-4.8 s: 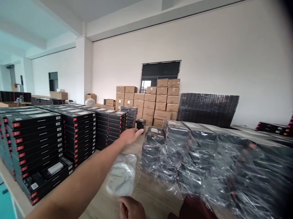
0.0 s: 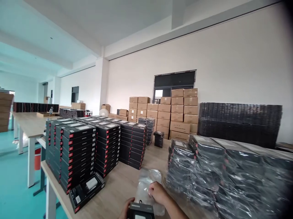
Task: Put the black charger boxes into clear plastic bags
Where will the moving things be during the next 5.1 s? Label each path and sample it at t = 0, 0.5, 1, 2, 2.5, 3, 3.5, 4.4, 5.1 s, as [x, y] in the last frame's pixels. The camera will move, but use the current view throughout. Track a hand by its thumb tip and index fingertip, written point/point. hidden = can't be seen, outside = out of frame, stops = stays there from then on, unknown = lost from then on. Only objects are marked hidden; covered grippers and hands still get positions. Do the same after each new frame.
black charger box: [141, 212] outside outside outside outside outside outside outside outside
clear plastic bag: [149, 187] [151, 196] [154, 196] [154, 199] [152, 199] [149, 194] [151, 195] [153, 198] [154, 212]
left hand: [137, 216]/[137, 197] outside/[139, 214] [140, 217]/outside [150, 213]/outside [147, 207]/[146, 218] [144, 204]/[145, 212] [147, 210]/[145, 215] [143, 215]/[141, 199] outside/[139, 216]
right hand: [144, 184]/[149, 191] [168, 205]/[164, 208] [166, 208]/[160, 208] [158, 209]/[156, 217] outside [161, 216]/[159, 218] [154, 214]/outside [170, 203]/[169, 203] [157, 215]/outside

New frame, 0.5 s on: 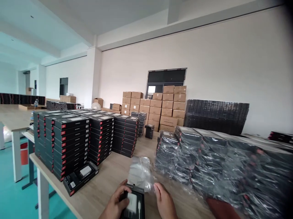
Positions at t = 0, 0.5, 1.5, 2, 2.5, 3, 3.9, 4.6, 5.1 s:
black charger box: [133, 205] [134, 200] [139, 202] [136, 202] [136, 198] [136, 198] [138, 202] [139, 213] [137, 210]
clear plastic bag: [141, 176] [143, 176] [143, 178] [141, 178] [140, 174] [140, 175] [142, 178] [143, 188] [142, 186]
left hand: [129, 198]/[130, 191] [131, 192]/[133, 197] [139, 188]/[134, 196] [137, 185]/[136, 194] [135, 182]/[135, 189] [137, 187]/[136, 191] [134, 191]/[132, 180] [134, 210]/[130, 193] [135, 198]/[135, 192]
right hand: [155, 182]/[151, 185] [153, 184]/[148, 185] [146, 186]/[144, 192] [148, 193]/[147, 195] [148, 190]/[147, 193] [143, 189]/[143, 195] [157, 180]/[155, 181] [145, 190]/[143, 194] [147, 190]/[145, 190]

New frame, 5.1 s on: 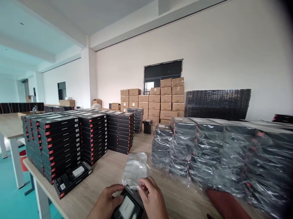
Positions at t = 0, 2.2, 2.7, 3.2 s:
black charger box: [128, 208] [131, 194] [130, 192] [148, 186]
clear plastic bag: [134, 182] [132, 184] [130, 188] [147, 187]
right hand: [140, 185]/[138, 186] [138, 207]/[134, 189] [135, 209]/[133, 189] [155, 171]/[152, 175]

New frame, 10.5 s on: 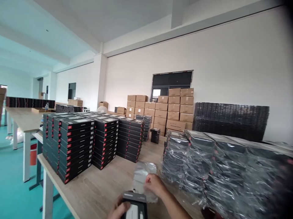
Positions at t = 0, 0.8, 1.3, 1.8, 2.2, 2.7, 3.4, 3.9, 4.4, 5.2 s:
black charger box: [135, 207] [144, 218] outside [141, 218] [141, 217] outside outside outside outside [140, 207]
clear plastic bag: hidden [147, 187] [148, 188] [146, 189] [146, 188] [150, 193] [149, 197] [148, 195] [147, 196] [143, 192]
left hand: [130, 199]/[133, 195] [141, 197]/[143, 210] [144, 203]/[142, 215] [143, 208]/[139, 214] [142, 205]/[139, 214] [131, 214]/[127, 191] outside outside/[136, 207] [133, 212]/[135, 200] [133, 197]/[132, 190]

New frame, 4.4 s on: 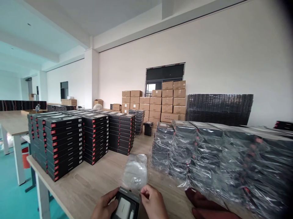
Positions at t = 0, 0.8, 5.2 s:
black charger box: [126, 206] [126, 193] [167, 122]
black charger box: [95, 117] [95, 117] [133, 177]
clear plastic bag: [134, 182] [129, 179] [166, 125]
left hand: [120, 198]/[123, 188] [119, 185]/[120, 179] [124, 179]/[123, 171]
right hand: [142, 193]/[140, 198] [139, 181]/[139, 188] [157, 172]/[150, 166]

